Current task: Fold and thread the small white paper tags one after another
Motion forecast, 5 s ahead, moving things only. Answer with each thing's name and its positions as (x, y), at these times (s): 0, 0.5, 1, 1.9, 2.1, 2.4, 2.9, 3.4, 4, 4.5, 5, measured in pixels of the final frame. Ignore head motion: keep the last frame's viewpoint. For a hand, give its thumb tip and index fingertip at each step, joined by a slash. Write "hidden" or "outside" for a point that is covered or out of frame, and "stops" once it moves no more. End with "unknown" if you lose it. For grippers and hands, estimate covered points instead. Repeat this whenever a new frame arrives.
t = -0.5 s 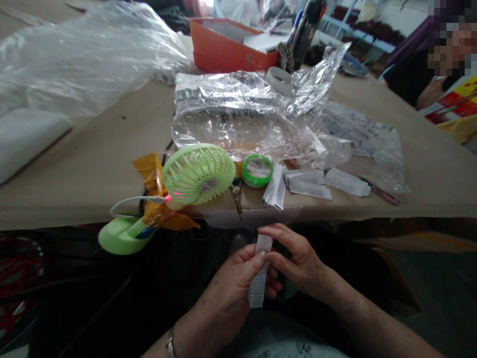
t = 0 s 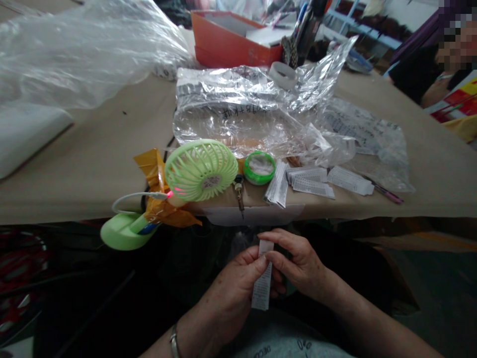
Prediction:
white paper tag bundle: (262, 275) (260, 275) (249, 262) (240, 231) (241, 229) (242, 229) hidden hidden hidden hidden hidden
white paper tag: hidden hidden hidden hidden hidden hidden hidden hidden (292, 202) (275, 251) (273, 263)
left hand: (274, 254)/(280, 264) (268, 251)/(274, 262) (260, 247)/(265, 261) (239, 227)/(245, 228) (238, 225)/(245, 228) (237, 224)/(244, 231) (235, 236)/(238, 229) (244, 246)/(247, 246) (285, 233)/(288, 239) (283, 233)/(282, 234) (285, 241)/(285, 246)
right hand: (269, 256)/(258, 240) (267, 249)/(264, 244) (255, 242)/(255, 247) (247, 222)/(247, 228) (247, 221)/(247, 227) (246, 221)/(247, 227) (269, 181)/(264, 165) (287, 202)/(284, 191) (301, 220)/(295, 221) (302, 208)/(307, 184) (319, 204)/(310, 200)

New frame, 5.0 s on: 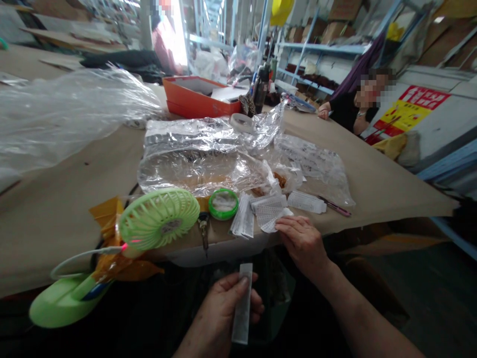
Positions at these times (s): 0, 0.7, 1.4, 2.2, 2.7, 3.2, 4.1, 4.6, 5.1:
white paper tag: (243, 303) (250, 296) (247, 300) (236, 314) hidden hidden (224, 351) (217, 353) outside
white paper tag: hidden (279, 226) (257, 281) hidden hidden hidden hidden hidden hidden
white paper tag: hidden hidden hidden hidden hidden (308, 224) (221, 347) hidden hidden
left hand: (252, 276)/(256, 281) (256, 271)/(262, 276) (254, 271)/(263, 272) (249, 283)/(250, 283) unknown
right hand: (281, 231)/(274, 228) (279, 234)/(276, 237) (267, 288)/(260, 293) (260, 302)/(253, 289) (297, 228)/(300, 209) (317, 225)/(312, 224) (231, 340)/(230, 341) (235, 347)/(228, 335) outside/(217, 325)

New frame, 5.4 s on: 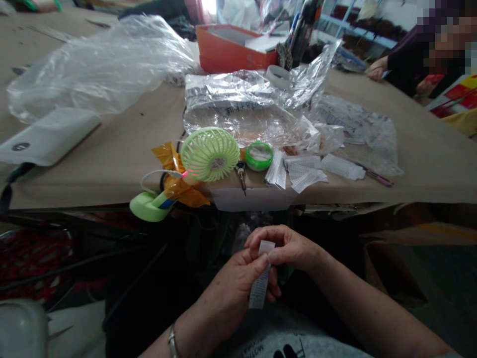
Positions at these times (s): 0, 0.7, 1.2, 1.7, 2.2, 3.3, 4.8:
white paper tag: (262, 275) (254, 265) (249, 260) (241, 245) (246, 252) (244, 211) hidden
left hand: (272, 253)/(277, 272) (261, 242)/(269, 253) (256, 237)/(263, 249) (244, 227)/(249, 225) (251, 231)/(256, 234) (243, 209)/(247, 207) (238, 214)/(243, 221)
right hand: (268, 261)/(253, 248) (259, 248)/(251, 232) (256, 234)/(252, 229) (248, 287)/(254, 223) (252, 284)/(259, 226) (250, 204)/(251, 209) (256, 209)/(258, 213)

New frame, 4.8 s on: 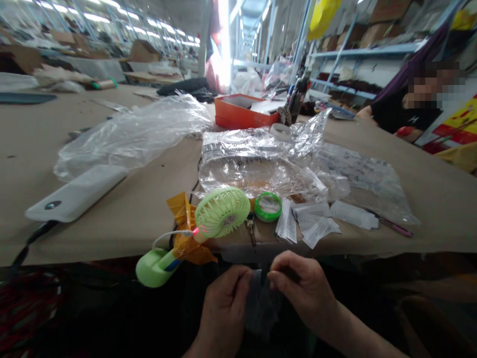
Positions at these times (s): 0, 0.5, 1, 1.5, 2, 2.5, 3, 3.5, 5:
white paper tag: hidden hidden hidden (295, 266) (289, 283) (296, 287) (300, 294) (297, 295) (283, 324)
white paper tag: hidden hidden hidden hidden hidden (322, 238) (301, 292) hidden hidden
left hand: (250, 274)/(255, 283) (249, 285)/(252, 278) (265, 296)/(268, 296) (293, 258)/(299, 263) (299, 267)/(298, 271) (300, 269)/(304, 272) (313, 279)/(314, 280) (310, 283)/(304, 286) (288, 293)/(287, 288)
right hand: (270, 270)/(273, 275) (285, 217)/(284, 218) (299, 241)/(292, 239) (306, 290)/(298, 292) (321, 240)/(311, 235) (326, 253)/(320, 253) (304, 311)/(299, 317) (346, 240)/(353, 217) (286, 312)/(279, 318)

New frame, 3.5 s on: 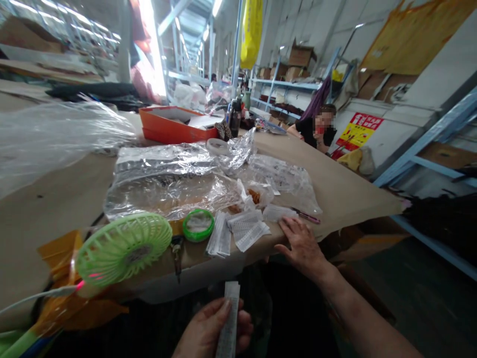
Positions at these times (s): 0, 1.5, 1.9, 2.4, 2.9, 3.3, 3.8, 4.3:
white paper tag: (228, 319) outside (208, 354) outside outside outside outside (185, 355)
left hand: (240, 300)/(238, 305) (214, 322)/(215, 317) (214, 316)/(216, 316) (221, 336)/outside (214, 335)/(222, 347) (214, 338)/(223, 346) (210, 335)/(221, 346) (194, 333)/(205, 333)
right hand: (277, 243)/(281, 221) (214, 346)/(204, 357) (216, 344)/(206, 350) (220, 355)/(203, 333) (215, 336)/(207, 304) (211, 337)/(201, 318) (212, 332)/(206, 311) (191, 318)/(197, 325)

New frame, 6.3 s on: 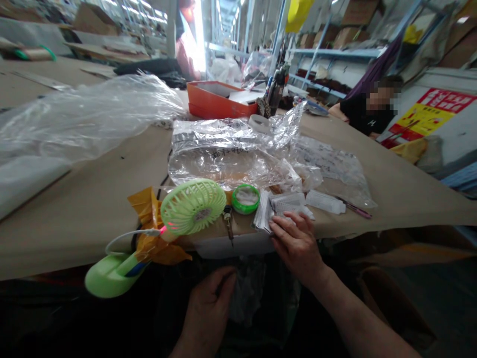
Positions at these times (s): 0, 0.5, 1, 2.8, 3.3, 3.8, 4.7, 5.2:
white paper tag: hidden (265, 255) (259, 282) hidden hidden (260, 303) (262, 307) (258, 309)
white paper tag: hidden hidden hidden hidden hidden (340, 213) (254, 300) hidden
left hand: (236, 276)/(239, 271) (264, 258)/(271, 262) (268, 267)/(269, 270) unknown
right hand: (275, 235)/(269, 224) (275, 276)/(266, 277) (296, 230)/(288, 222) (314, 228)/(318, 209) (332, 224)/(329, 217) (350, 222)/(344, 222) (267, 292)/(262, 300) (269, 282)/(268, 276)

